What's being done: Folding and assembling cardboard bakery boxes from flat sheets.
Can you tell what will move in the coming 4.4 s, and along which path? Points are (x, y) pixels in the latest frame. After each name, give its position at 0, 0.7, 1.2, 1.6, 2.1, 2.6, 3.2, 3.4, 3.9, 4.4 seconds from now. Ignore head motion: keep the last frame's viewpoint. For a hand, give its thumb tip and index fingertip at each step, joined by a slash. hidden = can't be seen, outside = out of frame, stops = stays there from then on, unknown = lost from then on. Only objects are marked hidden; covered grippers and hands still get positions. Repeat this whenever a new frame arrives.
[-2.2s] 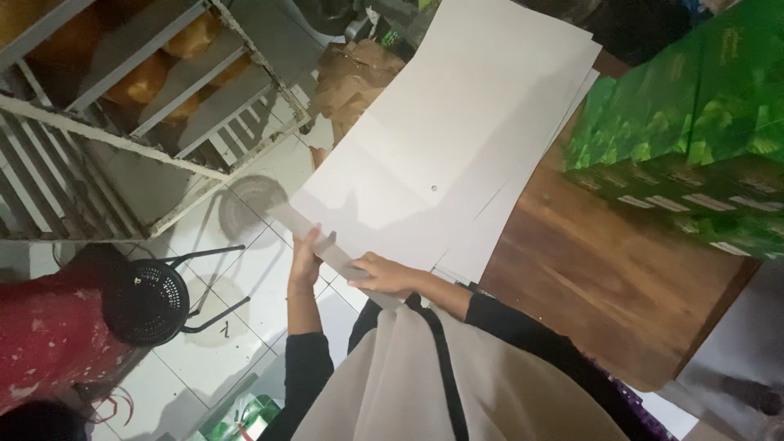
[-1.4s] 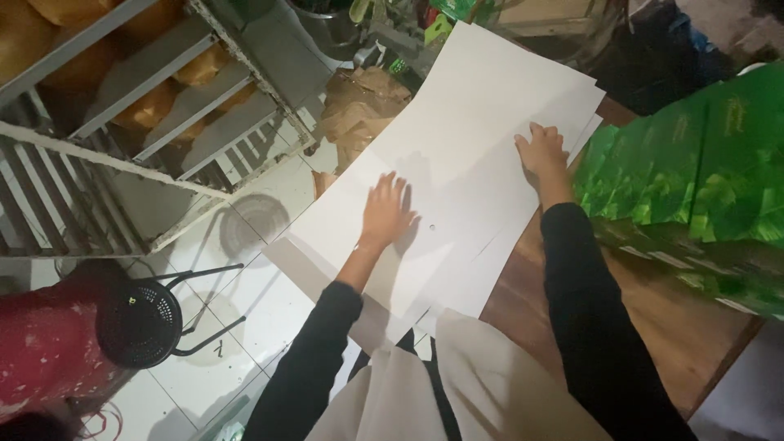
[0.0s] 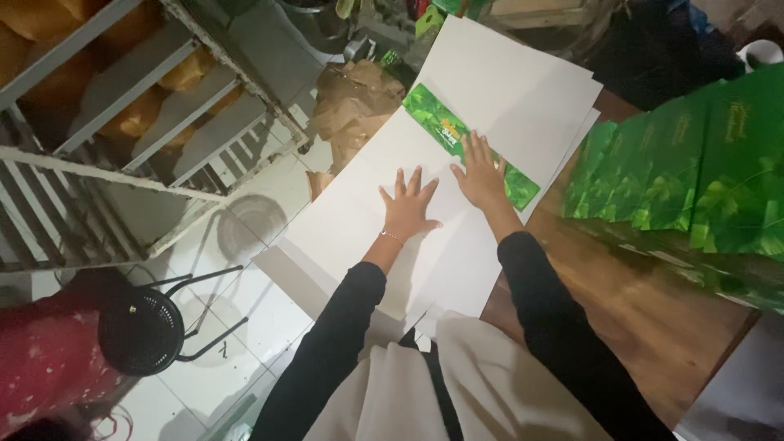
green and white cardboard bakery box blank: (410, 220) (402, 231) (389, 237) (396, 224) (404, 225) (407, 228) (406, 225) (409, 225) (412, 230) (455, 192)
left hand: (439, 227)/(437, 181) (430, 274)/(422, 226) (445, 254)/(434, 209) (358, 230)/(371, 215) (357, 241)/(363, 238) (373, 245)/(367, 240) (367, 239)/(367, 239) (366, 235)/(360, 233) (383, 208)/(390, 182) (332, 251)/(292, 239)
right hand: (455, 163)/(465, 137) (491, 150)/(475, 127) (429, 223)/(435, 218) (384, 271)/(389, 256) (388, 282)/(391, 249) (414, 189)/(411, 162) (410, 188)/(411, 161) (403, 199)/(410, 169) (483, 196)/(465, 180) (527, 137)/(531, 116)

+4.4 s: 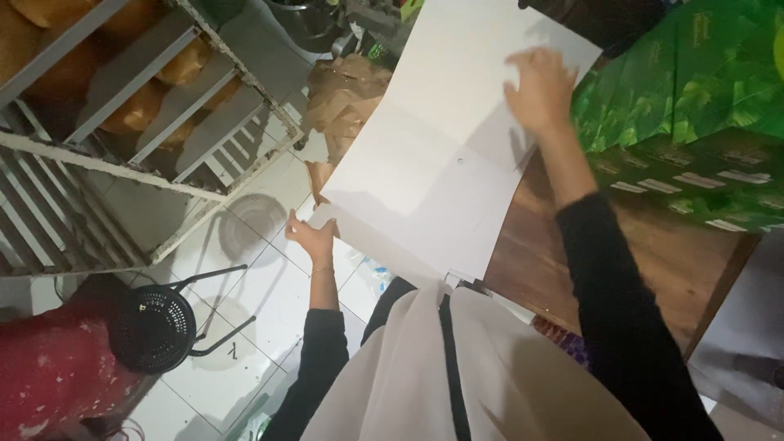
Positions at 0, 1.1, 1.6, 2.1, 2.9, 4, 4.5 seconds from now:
green and white cardboard bakery box blank: (447, 147) (446, 122) (446, 125) (448, 128) (446, 133) (441, 126) (435, 128)
left hand: (333, 220)/(293, 211) (375, 234)/(364, 227) (383, 221)/(373, 218) (400, 231)/(387, 207) (440, 247)/(416, 210) (380, 185)/(361, 174) (378, 172)/(367, 157)
right hand: (510, 83)/(512, 63) (497, 213)/(509, 208) (493, 228)/(506, 220) (480, 230)/(489, 218) (440, 248)/(460, 216) (481, 177)/(518, 164) (481, 183)/(502, 153)

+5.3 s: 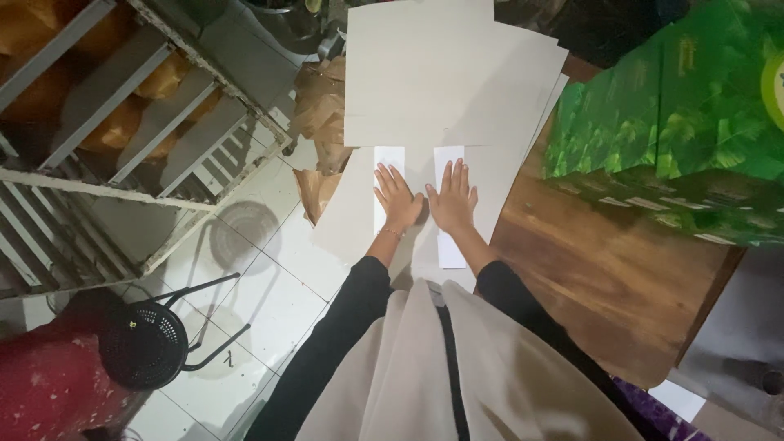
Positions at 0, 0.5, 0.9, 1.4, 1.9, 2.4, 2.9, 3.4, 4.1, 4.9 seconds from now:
green and white cardboard bakery box blank: (420, 141) (421, 145) (421, 144) (418, 147) (421, 147) (423, 147) (421, 137) (424, 137) (428, 167) (433, 164)
left hand: (419, 194)/(390, 167) (421, 191)/(392, 166) (399, 198)/(381, 176) (409, 203)/(382, 181) (393, 188)/(378, 184) (357, 147)/(356, 156) (376, 146)/(369, 136) (422, 153)/(401, 140) (366, 146)/(333, 144) (383, 139)/(371, 105)
right hand: (430, 183)/(450, 163) (428, 184)/(448, 165) (445, 195)/(451, 170) (436, 201)/(447, 176) (455, 189)/(458, 173) (482, 148)/(499, 141) (457, 142)/(465, 135) (435, 148)/(456, 131) (468, 151)/(475, 139) (485, 127)/(488, 94)

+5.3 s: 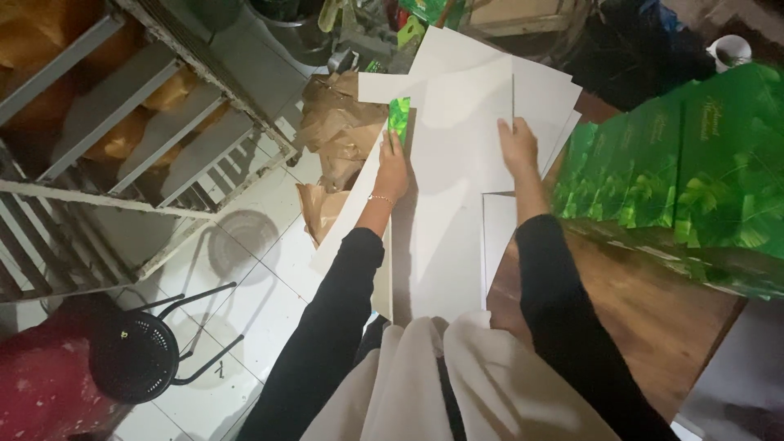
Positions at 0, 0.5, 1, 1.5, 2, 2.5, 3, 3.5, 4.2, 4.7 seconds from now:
green and white cardboard bakery box blank: (443, 196) (445, 200) (442, 203) (439, 201) (434, 201) (437, 206) (432, 209) (420, 168) (411, 209) (405, 202)
left hand: (397, 170)/(392, 132) (400, 172)/(392, 138) (397, 175)/(390, 136) (415, 177)/(400, 139) (423, 180)/(405, 147) (414, 181)/(402, 149) (410, 186)/(399, 148) (358, 109)/(376, 51) (464, 209)/(478, 204) (446, 264)/(449, 251)
right hand: (500, 119)/(506, 120) (516, 102)/(518, 95) (507, 137)/(515, 125) (464, 140)/(488, 122) (436, 146)/(462, 133) (468, 151)/(476, 138) (449, 164)/(477, 135) (474, 129)/(503, 97) (451, 263)/(437, 265) (427, 278)/(418, 281)

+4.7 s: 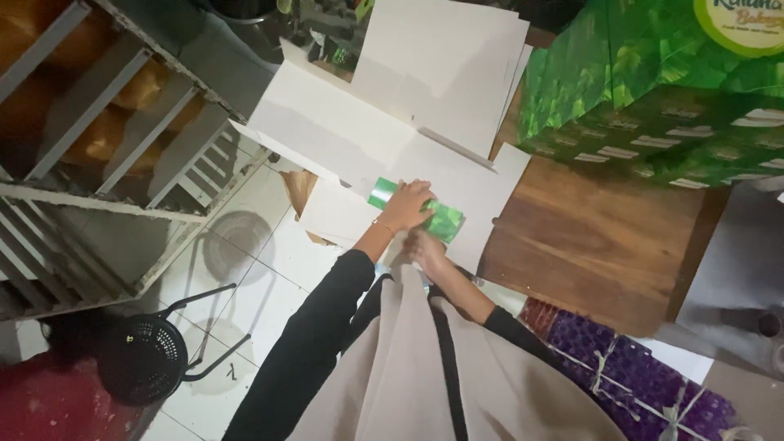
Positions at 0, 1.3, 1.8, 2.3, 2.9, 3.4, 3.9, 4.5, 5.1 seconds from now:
green and white cardboard bakery box blank: (386, 159) (377, 157) (372, 163) (363, 158) (366, 164) (375, 160) (396, 132) (401, 129) (410, 134)
left hand: (434, 212)/(435, 200) (440, 242)/(463, 216) (443, 245)/(445, 222) (439, 203)/(458, 164) (440, 207)/(454, 173) (403, 234)/(410, 225) (373, 211)/(367, 196) (372, 217)/(365, 215) (396, 214)/(381, 201)
right hand: (419, 231)/(411, 236) (472, 234)/(485, 221) (486, 186)/(500, 177) (488, 187)/(492, 180) (495, 208)/(475, 195) (496, 194)/(496, 195) (490, 224)/(498, 227) (391, 262)/(391, 243) (408, 212)/(408, 208)

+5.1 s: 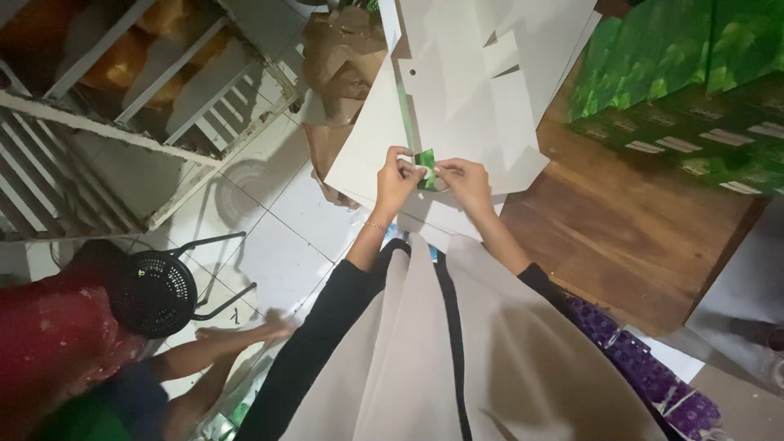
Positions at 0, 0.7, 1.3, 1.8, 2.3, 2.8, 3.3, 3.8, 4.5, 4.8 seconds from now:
left hand: (424, 173)/(410, 157) (429, 174)/(413, 155) (434, 174)/(414, 151) (418, 181)/(406, 161) (406, 180)/(398, 169) (447, 170)/(435, 148) (462, 176)/(456, 170) (461, 185)/(457, 177) (460, 187)/(458, 166) (455, 179)/(458, 169)
right hand: (437, 172)/(437, 167) (436, 172)/(438, 164) (430, 173)/(435, 157) (419, 178)/(419, 170) (424, 178)/(420, 166) (501, 180)/(510, 172) (486, 179)/(491, 179) (464, 173)/(470, 178) stops

